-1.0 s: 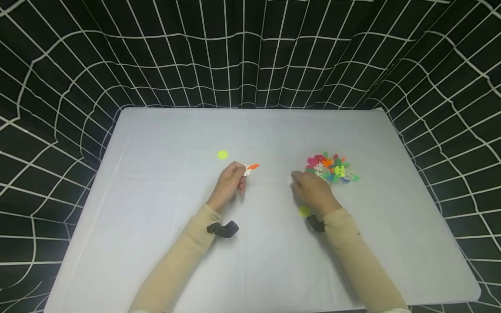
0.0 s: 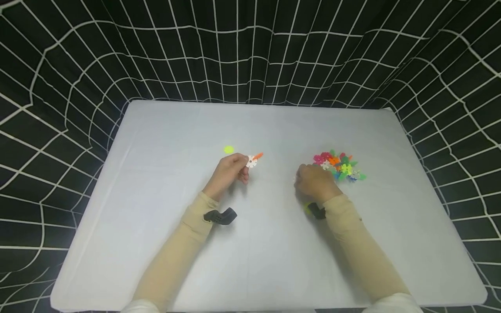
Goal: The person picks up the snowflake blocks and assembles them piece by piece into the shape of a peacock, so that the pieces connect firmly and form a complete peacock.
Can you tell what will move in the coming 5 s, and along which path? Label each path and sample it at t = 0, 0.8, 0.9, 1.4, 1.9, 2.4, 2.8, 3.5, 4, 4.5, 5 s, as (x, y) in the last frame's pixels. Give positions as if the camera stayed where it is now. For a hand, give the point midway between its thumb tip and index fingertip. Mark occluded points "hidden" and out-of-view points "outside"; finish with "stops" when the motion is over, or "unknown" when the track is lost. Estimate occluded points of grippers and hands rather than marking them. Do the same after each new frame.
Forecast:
small orange and white snowflake block assembly: (254, 160) (251, 145) (252, 145) (253, 148) (255, 147) (255, 149) (251, 148) (241, 142) (243, 143) (250, 146) (239, 137)
white snowflake block: hidden (261, 151) (262, 152) (260, 154) (255, 158) (253, 157) (251, 159) (245, 150) (248, 151) (254, 154) (242, 144)
yellow snowflake block: (308, 210) (308, 210) (308, 210) (308, 210) (308, 210) (308, 210) (305, 202) (260, 153) (259, 152) (263, 153) (253, 144)
left hand: (255, 163) (252, 152) (253, 152) (256, 155) (255, 153) (258, 151) (254, 148) (245, 142) (246, 144) (253, 145) (241, 138)
right hand: (303, 180) (265, 155) (265, 156) (263, 159) (259, 164) (308, 197) (311, 203) (262, 158) (262, 155) (265, 155) (260, 152)

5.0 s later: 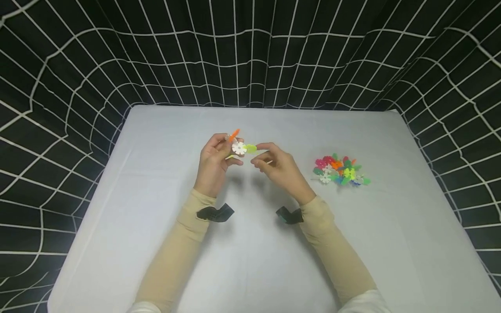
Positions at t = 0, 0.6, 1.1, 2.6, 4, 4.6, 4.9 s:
small orange and white snowflake block assembly: (235, 140) (223, 136) (222, 135) (240, 141) (238, 140) (233, 139) (233, 138)
white snowflake block: (239, 148) (229, 142) (228, 142) (246, 146) (242, 150) (238, 149) (237, 149)
yellow snowflake block: (250, 148) (240, 140) (239, 139) (250, 140) (246, 146) (242, 144) (242, 144)
yellow snowflake block: (232, 156) (226, 153) (235, 171) (250, 153) (247, 157) (241, 156) (240, 155)
left hand: (238, 142) (225, 137) (224, 136) (242, 143) (242, 142) (237, 140) (236, 139)
right hand: (258, 156) (232, 153) (242, 171) (257, 155) (338, 169) (339, 174) (339, 173)

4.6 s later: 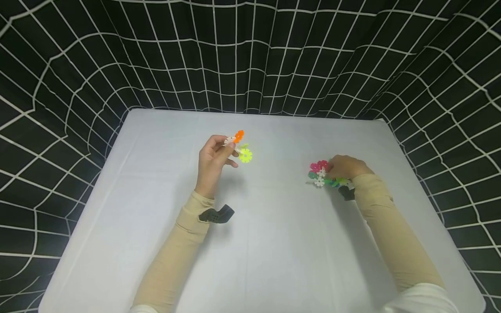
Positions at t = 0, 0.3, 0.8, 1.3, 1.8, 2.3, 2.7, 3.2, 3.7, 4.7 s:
small orange and white snowflake block assembly: (235, 141) (234, 140) (236, 141) (254, 154) (255, 156) (255, 156) (254, 156) (252, 153) (261, 145) hidden
white snowflake block: (239, 150) (238, 151) (238, 151) (254, 164) hidden hidden hidden hidden hidden hidden
yellow snowflake block: (246, 156) (244, 155) (245, 156) (258, 173) (253, 176) (251, 175) (251, 174) (247, 170) (255, 155) hidden
large multicolored snowflake block assembly: (327, 175) (327, 175) (318, 166) (294, 154) (281, 155) (281, 156) (278, 157) (273, 157) (275, 153) hidden
left hand: (238, 143) (237, 142) (238, 143) (258, 155) (260, 157) (259, 155) (259, 155) (253, 149) (235, 143) unknown
right hand: (332, 177) (332, 176) (320, 165) (297, 154) (284, 155) (285, 155) (284, 155) (281, 154) (284, 147) unknown

